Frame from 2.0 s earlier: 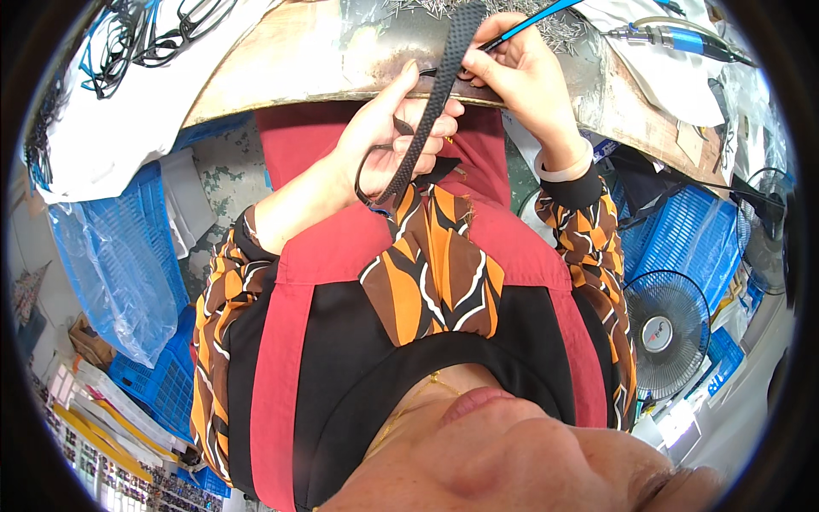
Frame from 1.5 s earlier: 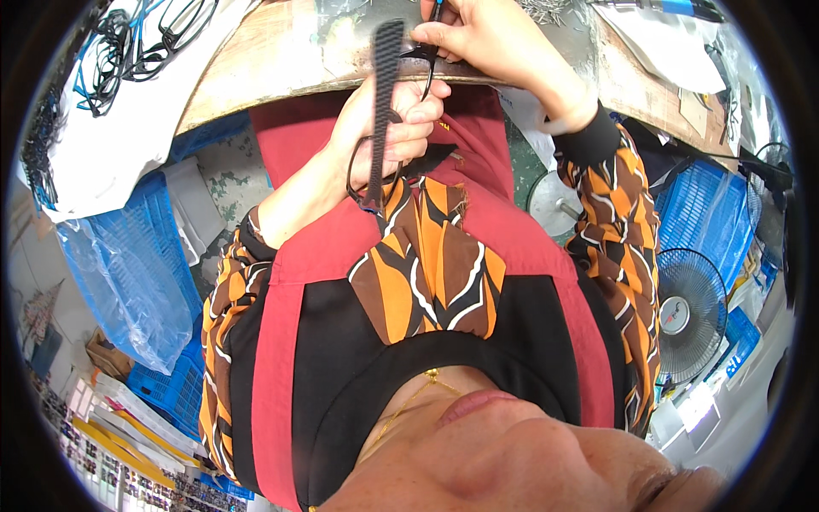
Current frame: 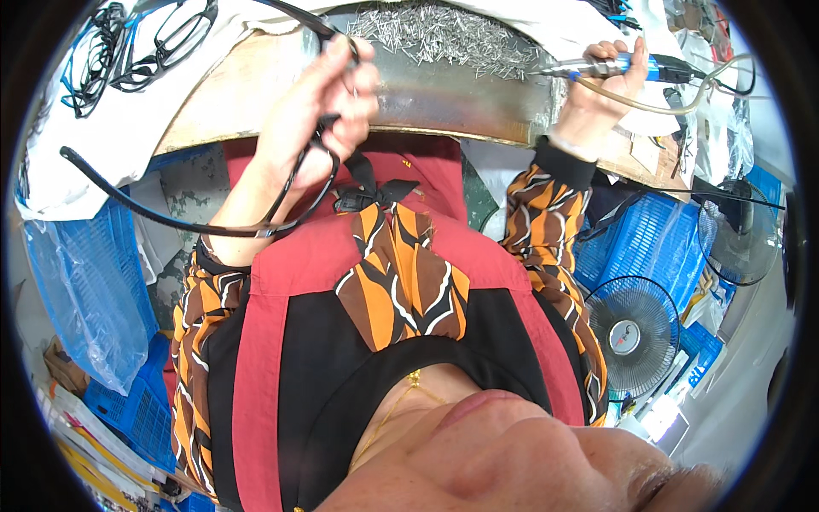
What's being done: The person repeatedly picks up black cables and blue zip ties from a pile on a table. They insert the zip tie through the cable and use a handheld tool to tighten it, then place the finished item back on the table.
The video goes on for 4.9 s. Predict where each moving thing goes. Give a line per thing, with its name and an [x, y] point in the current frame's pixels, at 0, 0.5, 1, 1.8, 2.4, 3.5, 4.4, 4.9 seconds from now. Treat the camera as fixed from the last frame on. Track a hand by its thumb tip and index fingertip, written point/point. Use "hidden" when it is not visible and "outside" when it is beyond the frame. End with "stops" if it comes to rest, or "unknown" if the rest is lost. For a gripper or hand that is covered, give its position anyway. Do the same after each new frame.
blue and black electric screwdriver: [640, 67] [583, 43] [579, 42] [571, 95] [582, 51] [569, 33] [535, 27] [633, 70]
black eyeglass frame: [324, 125] [375, 180] [378, 175] [377, 172] [358, 159] [344, 136] [351, 138] [188, 151]
blue and black temple arm: [288, 10] [377, 60] [372, 57] [361, 61] [321, 311] [462, 144] [439, 158] [253, 101]
left hand: [330, 37]/[364, 54] [412, 123]/[429, 153] [410, 117]/[433, 143] [407, 113]/[428, 145] [345, 78]/[379, 84] [374, 149]/[372, 139] [377, 149]/[375, 142] [237, 138]/[196, 115]
right hand: [640, 45]/[630, 39] [585, 2]/outside outside [566, 72]/[572, 58] [587, 7]/[570, 11] outside outside [628, 49]/[619, 44]

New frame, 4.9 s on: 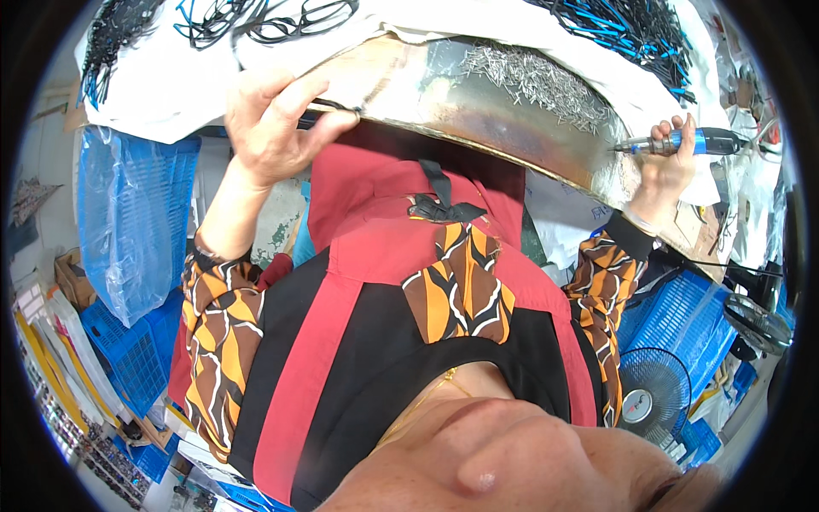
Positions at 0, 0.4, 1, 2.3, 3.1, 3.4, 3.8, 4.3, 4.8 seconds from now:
black eyeglass frame: [305, 109] [294, 59] [308, 1] hidden hidden hidden hidden hidden hidden
blue and black temple arm: [377, 87] [349, 4] hidden hidden hidden hidden hidden hidden hidden
black eyeglass frame: hidden hidden hidden hidden hidden hidden [465, 154] [470, 161] [408, 100]
blue and black temple arm: hidden hidden hidden outside [576, 124] [573, 119] [588, 125] [587, 123] [638, 162]
black textured temple arm: hidden hidden hidden hidden [533, 97] [533, 91] [554, 101] [550, 104] [449, 128]
left hand: [350, 115]/[327, 79] [343, 56]/[326, 45] [353, 11]/outside unknown
right hand: [689, 121]/[683, 116] [611, 58]/[650, 36] outside outside [532, 125]/[536, 121] [532, 118]/[541, 109] [536, 113]/[551, 107] [534, 118]/[545, 109] [612, 137]/[583, 119]

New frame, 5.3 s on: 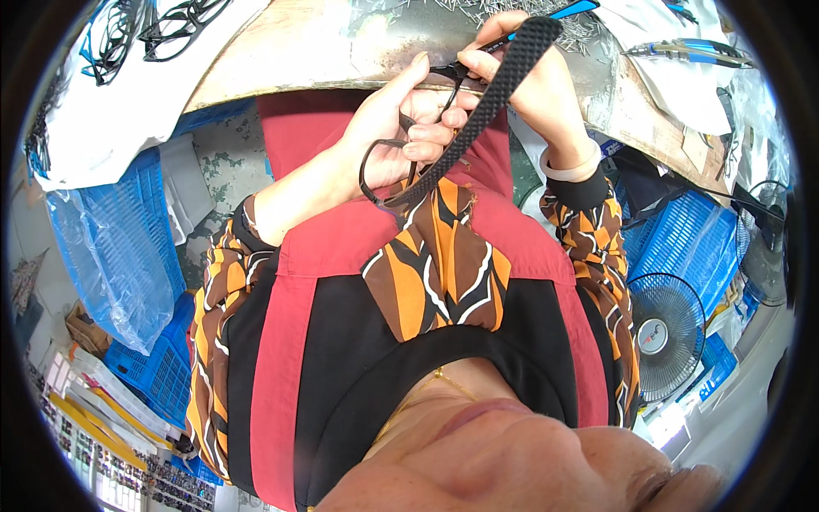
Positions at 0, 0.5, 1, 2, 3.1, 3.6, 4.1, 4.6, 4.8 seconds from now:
blue and black electric screwdriver: [695, 51] [695, 51] [695, 51] [674, 62] [669, 107] [634, 54] [646, 25] [666, 28] [674, 40]
black eyeglass frame: [409, 125] [409, 128] [305, 25] [423, 157] [438, 146] [429, 122] [399, 48] [409, 91] [410, 93]
blue and black temple arm: [525, 31] [498, 30] [494, 22] [469, 24] [444, 24] [441, 12] [545, 91] [541, 115] [541, 117]
black textured temple arm: [486, 109] [469, 108] outside [287, 105] [271, 105] [273, 88] [480, 181] [475, 224] [475, 225]
left hand: [419, 55]/[474, 105] [409, 50]/[482, 92] outside [477, 99]/[491, 132] [476, 82]/[501, 118] [465, 62]/[493, 98] [435, 51]/[431, 33] [445, 107]/[448, 95] [448, 110]/[448, 95]
right hand: [475, 26]/[484, 10] [465, 28]/[477, 22] [479, 61]/[482, 33] [669, 10]/[671, 7] [648, 72]/[673, 59] outside outside outside outside

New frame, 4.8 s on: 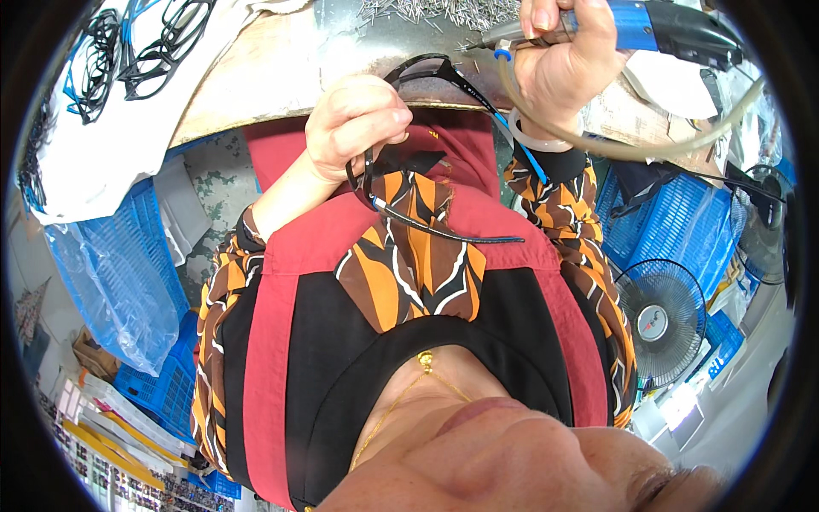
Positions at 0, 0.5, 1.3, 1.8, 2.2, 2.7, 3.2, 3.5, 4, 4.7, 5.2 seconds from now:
blue and black electric screwdriver: [627, 26] [622, 21] [628, 23] [585, 27] [678, 55] [691, 51] stops
black eyeglass frame: [375, 115] [375, 118] [377, 128] [369, 124] [202, 152] [174, 85] [169, 42] [161, 22] hidden hidden hidden
blue and black temple arm: [503, 123] [503, 127] [508, 135] [492, 136] [275, 99] [205, 7] hidden hidden hidden hidden hidden
left hand: [414, 127]/[408, 115] [414, 130]/[408, 119] [417, 140]/[411, 132] [415, 134]/[409, 124] [261, 133]/[204, 115] [224, 66]/[204, 72] [219, 7]/outside [205, 20]/outside outside unknown
right hand: outside outside outside [532, 2]/outside [670, 30]/[665, 23] outside outside outside unknown

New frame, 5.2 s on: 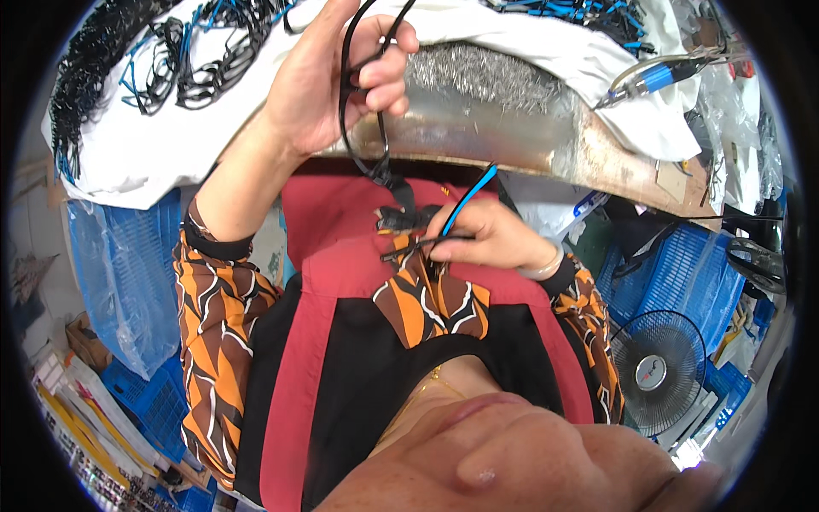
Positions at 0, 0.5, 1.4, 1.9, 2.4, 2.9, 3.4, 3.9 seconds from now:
blue and black electric screwdriver: [655, 79] [655, 79] [655, 79] [655, 79] [655, 79] [655, 79] [653, 71] [605, 95]
black eyeglass frame: [362, 79] [404, 188] [409, 185] [390, 150] [399, 156] [398, 151] [329, 97] [401, 210]
blue and black temple arm: [461, 205] [520, 112] [493, 96] [526, 96] [519, 101] [483, 95] [460, 94] [434, 94]
black textured temple arm: [429, 241] [482, 101] [452, 93] [399, 123] [477, 157] [412, 136] [480, 129] [273, 215]
left hand: outside/[418, 33] [411, 133]/[449, 171] [420, 131]/[457, 169] [421, 157]/[368, 142] [427, 167]/[383, 158] [419, 166]/[375, 152] [285, 19]/[339, 12] [443, 156]/[459, 178]
right hand: [436, 254]/[426, 237] [473, 119]/[476, 109] [449, 119]/[454, 107] [473, 103]/[479, 96] [470, 113]/[479, 104] [461, 90]/[463, 76] [644, 64]/[663, 64] [598, 55]/[600, 47]

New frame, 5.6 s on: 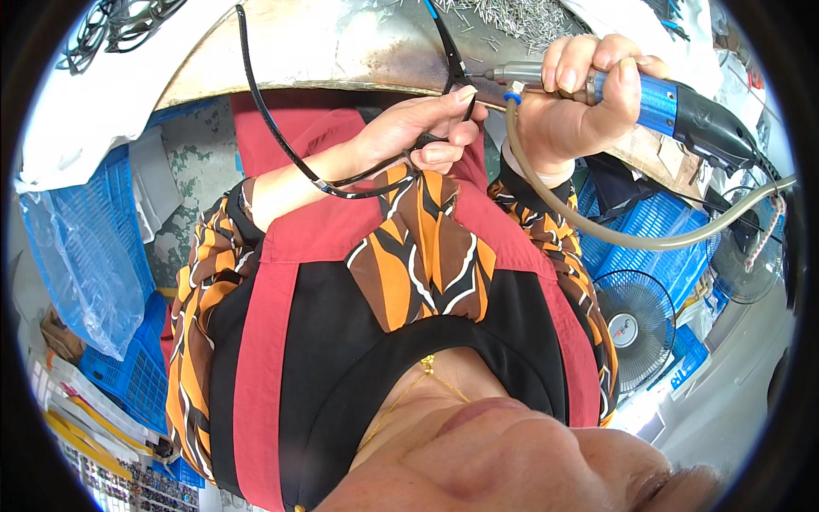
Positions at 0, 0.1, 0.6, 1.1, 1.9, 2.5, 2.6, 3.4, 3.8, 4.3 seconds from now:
blue and black electric screwdriver: [650, 102] [632, 96] [623, 42] [638, 37] [608, 21] [701, 76] stops
black eyeglass frame: [422, 141] [417, 139] [402, 73] [382, 92] [377, 100] [155, 116] [151, 105] [190, 52] [161, 57] [106, 33]
blue and black temple arm: [436, 18] [436, 20] [518, 201] [508, 118] [502, 136] [216, 5] [201, 0] hidden hidden hidden
black textured temple arm: [260, 105] [258, 110] [337, 60] [443, 223] [445, 225] [69, 102] [64, 100] hidden hidden hidden
stack of black and blue eyeglasses: [141, 23] [141, 23] [141, 23] [141, 23] [141, 23] [141, 23] [141, 23] [194, 7] [163, 11] [108, 8]
left hand: [461, 87]/[481, 122] [458, 85]/[477, 123] [365, 5]/outside [413, 109]/[422, 96] [412, 118]/[413, 102] [206, 90]/[180, 83] [202, 79]/[181, 74] [217, 56]/[184, 10] [198, 54]/[167, 17] unknown
right hand: [627, 70]/[651, 58] [606, 58]/[629, 44] outside outside outside [666, 64]/[694, 83] [665, 61]/[706, 91] outside outside outside

